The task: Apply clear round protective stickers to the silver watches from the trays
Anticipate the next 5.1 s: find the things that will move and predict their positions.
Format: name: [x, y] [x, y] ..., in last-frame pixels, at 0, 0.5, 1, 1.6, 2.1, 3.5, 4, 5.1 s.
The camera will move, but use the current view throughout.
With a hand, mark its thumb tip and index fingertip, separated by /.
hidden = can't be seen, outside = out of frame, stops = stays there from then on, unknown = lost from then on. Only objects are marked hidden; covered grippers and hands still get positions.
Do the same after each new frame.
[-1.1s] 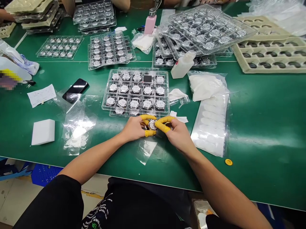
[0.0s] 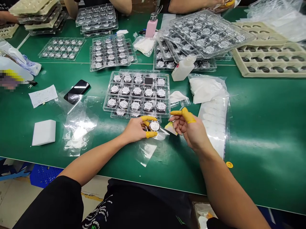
silver watch: [154, 126] [155, 125] [153, 123] [154, 123] [154, 126] [149, 80] stops
silver watch: [138, 80] [138, 80] [138, 80] [138, 80] [138, 80] [156, 127] [154, 125] [151, 124]
small white wiping cloth: [178, 97] [178, 97] [178, 97] [178, 97] [178, 97] [178, 97] [178, 97] [165, 127]
clear sheet of round stickers: [162, 134] [152, 143] [150, 144] [147, 145] [153, 146] hidden hidden hidden
left hand: [156, 136]/[156, 121] [154, 136]/[156, 121] [156, 134]/[155, 119] [156, 134]/[155, 117] [157, 134]/[157, 118] [160, 136]/[157, 115] [157, 134]/[156, 120] [154, 132]/[154, 119]
right hand: [183, 107]/[173, 115] [149, 129]/[153, 127] [162, 121]/[158, 126] [158, 125]/[156, 127] [158, 128]/[160, 123] [150, 126]/[156, 116] [155, 123]/[159, 118] [155, 124]/[154, 124]

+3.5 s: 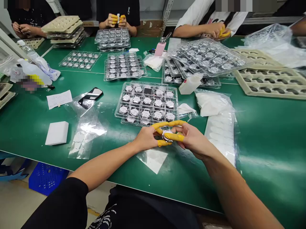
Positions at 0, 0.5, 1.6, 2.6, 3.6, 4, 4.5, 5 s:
silver watch: [167, 135] [164, 134] [161, 132] [159, 133] [168, 141] [170, 142] [168, 139] [163, 133]
small white wiping cloth: [186, 109] [186, 109] [177, 136] [174, 134] [204, 124] stops
left hand: [171, 145]/[167, 124] [167, 143]/[166, 129] [163, 141]/[163, 128] [165, 144]/[164, 128] [168, 146]/[171, 136] [168, 148]/[172, 139] [171, 148]/[170, 133] [166, 143]/[164, 128]
right hand: [163, 134]/[166, 125] [167, 132]/[169, 127] [165, 132]/[164, 132] [166, 132]/[166, 134] [177, 137]/[175, 134] [181, 133]/[179, 134] [184, 126]/[184, 127] [166, 132]/[166, 134]

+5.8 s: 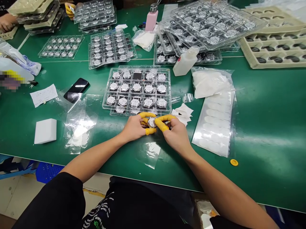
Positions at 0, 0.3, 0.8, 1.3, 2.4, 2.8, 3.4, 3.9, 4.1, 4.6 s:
small yellow and white sticker paper: hidden hidden hidden hidden [169, 123] [168, 118] [160, 122] [167, 116] [159, 123] [176, 115]
right hand: [156, 121]/[157, 122] [163, 116]/[162, 117] [160, 116]/[158, 124] [162, 115]/[161, 124] [171, 122]/[173, 124] [162, 122]/[166, 125] [160, 127]/[159, 128] [167, 120]/[163, 121] [166, 125]/[154, 124] [169, 119]/[170, 118]

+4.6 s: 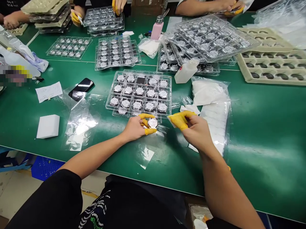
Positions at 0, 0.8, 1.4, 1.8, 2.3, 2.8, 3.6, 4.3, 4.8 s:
silver watch: [153, 123] [152, 123] [152, 123] [162, 101] [138, 80] [141, 80] stops
silver watch: [131, 79] [131, 79] [131, 79] [131, 79] [131, 79] [143, 90] [152, 123] stops
small white wiping cloth: [190, 109] [190, 109] [190, 109] [190, 109] [190, 109] [190, 109] [190, 107] [158, 129] [160, 129]
small yellow and white sticker paper: [176, 120] [165, 124] [170, 126] [176, 123] stops
right hand: [169, 123]/[170, 122] [161, 125]/[163, 128] [169, 121]/[172, 121] [160, 100]/[163, 95] [134, 79]/[140, 79] [138, 91]/[146, 84] [190, 108]/[192, 108] [155, 124]/[151, 124] [154, 123]/[152, 123]

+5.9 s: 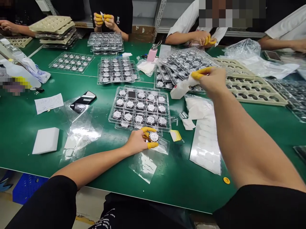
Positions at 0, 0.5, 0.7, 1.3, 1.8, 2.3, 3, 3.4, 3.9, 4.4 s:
small white wiping cloth: [193, 80] [164, 140] [161, 137] [164, 143] [190, 126] stops
left hand: [158, 146]/[155, 132] [156, 146]/[156, 132] [156, 147]/[156, 132] [157, 147]/[156, 133] [158, 148]/[160, 137] [159, 145]/[156, 131] stops
right hand: [190, 75]/[194, 77] [157, 136]/[155, 136] [159, 136]/[156, 136] [156, 137]/[155, 136] [169, 138]/[167, 132] [170, 138]/[169, 139] [157, 138]/[158, 137] [156, 137]/[157, 137] [157, 136]/[159, 135] [159, 138]/[159, 135]

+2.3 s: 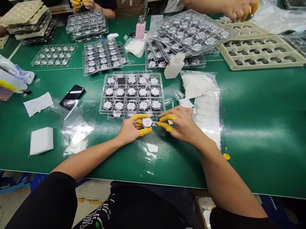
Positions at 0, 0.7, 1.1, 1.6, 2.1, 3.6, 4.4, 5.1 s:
silver watch: [147, 123] [147, 125] [147, 124] [148, 124] [147, 124] [124, 81] [122, 81] [119, 81]
silver watch: [111, 81] [111, 81] [111, 81] [111, 81] [111, 81] [111, 81] [110, 82] [145, 125]
left hand: [152, 132]/[149, 117] [150, 133]/[150, 119] [151, 134]/[150, 119] [151, 134]/[150, 119] [151, 133]/[150, 118] [154, 135]/[153, 120] [153, 135]/[152, 124] [151, 135]/[149, 120]
right hand: [162, 123]/[162, 124] [147, 125]/[151, 123] [147, 124]/[150, 123] [149, 122]/[152, 121] [150, 124]/[152, 121] [123, 80]/[124, 77] [109, 83]/[111, 77] [142, 125]/[148, 116]

